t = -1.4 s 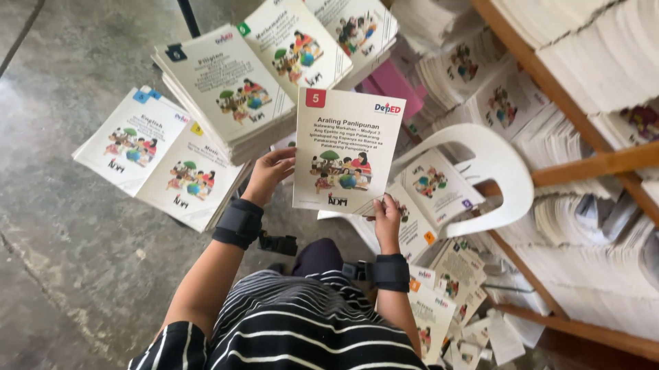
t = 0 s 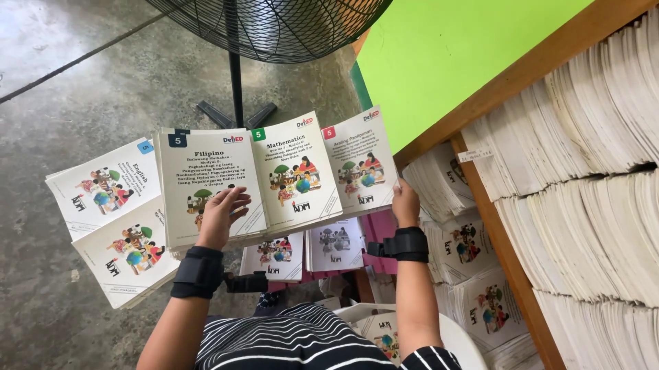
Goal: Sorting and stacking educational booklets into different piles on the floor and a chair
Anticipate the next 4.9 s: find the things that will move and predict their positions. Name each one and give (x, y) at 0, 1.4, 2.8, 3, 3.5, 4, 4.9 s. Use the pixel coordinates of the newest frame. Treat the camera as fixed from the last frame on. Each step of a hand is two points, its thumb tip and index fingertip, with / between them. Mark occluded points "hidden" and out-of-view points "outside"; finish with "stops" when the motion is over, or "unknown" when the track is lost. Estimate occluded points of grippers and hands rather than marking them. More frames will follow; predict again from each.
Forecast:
left hand: (235, 189)/(243, 188) (207, 227)/(218, 230) (280, 330)/(275, 313) (286, 333)/(280, 312) (289, 341)/(287, 323) (277, 352)/(276, 340) outside
right hand: (395, 187)/(397, 181) (312, 340)/(322, 328) outside outside outside outside outside

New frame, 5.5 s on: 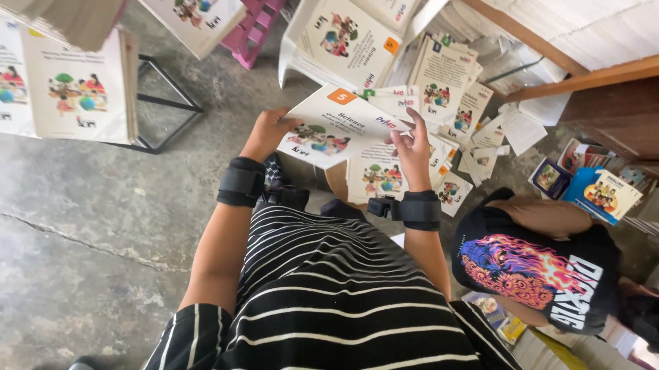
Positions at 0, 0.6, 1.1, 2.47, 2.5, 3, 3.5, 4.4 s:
Science booklet with orange tab: (335, 126) (263, 74) (288, 22) (327, 2) (326, 3) outside stops
Filipino booklet with navy tab: (379, 164) (379, 164) (379, 164) (379, 164) (379, 164) (379, 164) (379, 164) (370, 114)
left hand: (302, 125)/(298, 122) (210, 75)/(207, 67) (220, 22)/(220, 23) (267, 21)/(264, 15) (267, 23)/(263, 17) outside outside (301, 68)/(306, 71)
right hand: (394, 133)/(409, 110) (336, 90)/(335, 83) (346, 66)/(344, 64) (334, 51)/(356, 51) (334, 50)/(356, 50) (335, 19)/(337, 1) (282, 30)/(273, 16) (379, 107)/(382, 95)

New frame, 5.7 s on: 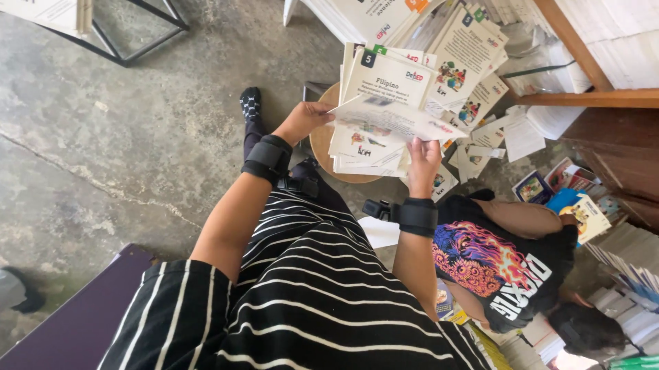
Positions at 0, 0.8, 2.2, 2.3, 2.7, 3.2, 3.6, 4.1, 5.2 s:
Filipino booklet with navy tab: (391, 123) (362, 86) outside outside outside outside outside stops
left hand: (336, 118)/(339, 109) (308, 99)/(308, 99) outside outside outside outside outside outside (278, 34)/(282, 41)
right hand: (415, 140)/(422, 131) (394, 121)/(400, 115) outside outside outside outside outside outside (402, 126)/(422, 119)

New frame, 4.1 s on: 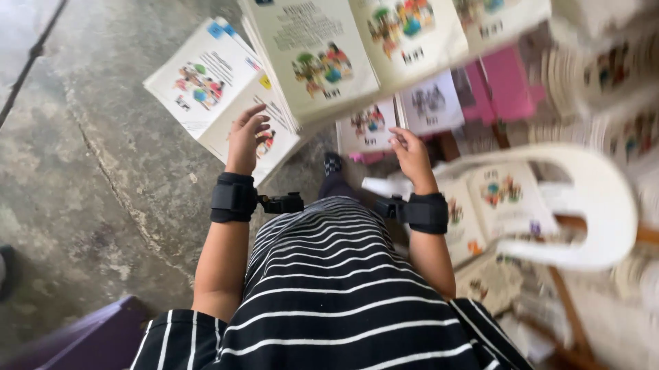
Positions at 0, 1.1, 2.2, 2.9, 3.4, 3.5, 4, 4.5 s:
Filipino booklet with dark tab: (432, 256) (432, 256) (459, 257) (473, 273) (480, 241) (484, 237) (447, 168) (389, 98)
left hand: (261, 120)/(263, 106) (408, 186)/(406, 189) (459, 253)/(459, 237) (472, 262)/(485, 262) (472, 245)/(478, 239) (469, 243)/(473, 237) (407, 185)/(408, 176) (338, 116)/(333, 97)
right hand: (391, 141)/(387, 131) (453, 265)/(468, 264) (477, 286)/(485, 273) (495, 284)/(492, 276) (492, 265)/(490, 256) (488, 258)/(486, 249) (461, 217)/(458, 221) (439, 159)/(439, 147)

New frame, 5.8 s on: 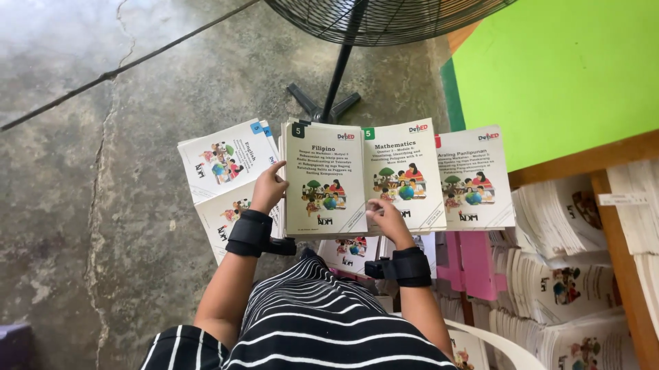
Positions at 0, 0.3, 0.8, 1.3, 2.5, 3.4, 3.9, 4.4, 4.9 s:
Filipino booklet with dark tab: (325, 179) (319, 168) (315, 161) (434, 170) stops
Mathematics booklet with green tab: outside outside outside outside outside outside (414, 356) (421, 357) outside
left hand: (282, 184)/(282, 163) (278, 176)/(274, 156) (276, 170)/(269, 154) (276, 167)/(274, 166) (356, 228)/(363, 239) (401, 339)/(400, 327) (378, 342)/(374, 322) (386, 350)/(385, 342) (375, 346)/(372, 326)
right hand: (366, 214)/(368, 203) (357, 203)/(361, 182) (353, 196)/(357, 173) (368, 197)/(374, 181) (422, 351)/(428, 341) outside outside outside outside

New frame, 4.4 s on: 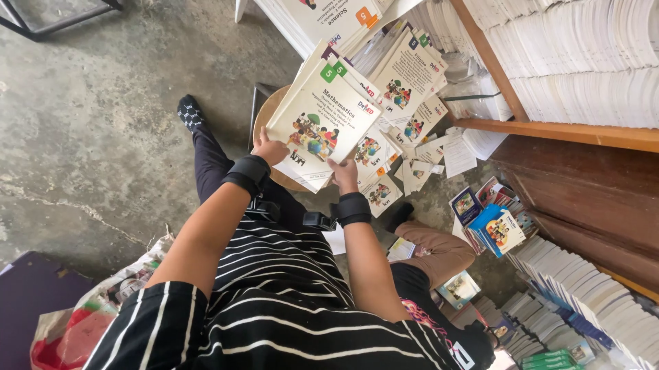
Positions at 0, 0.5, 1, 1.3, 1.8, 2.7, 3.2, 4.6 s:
Mathematics booklet with green tab: (323, 120) (333, 144) (273, 134) (241, 144) (180, 110) outside outside hidden
left hand: (289, 139)/(290, 131) (287, 143)/(277, 126) (241, 135)/(240, 130) (206, 152)/(203, 153) (119, 113)/(113, 121) outside outside outside
right hand: (329, 160)/(341, 163) (345, 183)/(352, 171) (304, 166)/(308, 154) (282, 146)/(299, 115) (267, 115)/(270, 111) outside outside outside

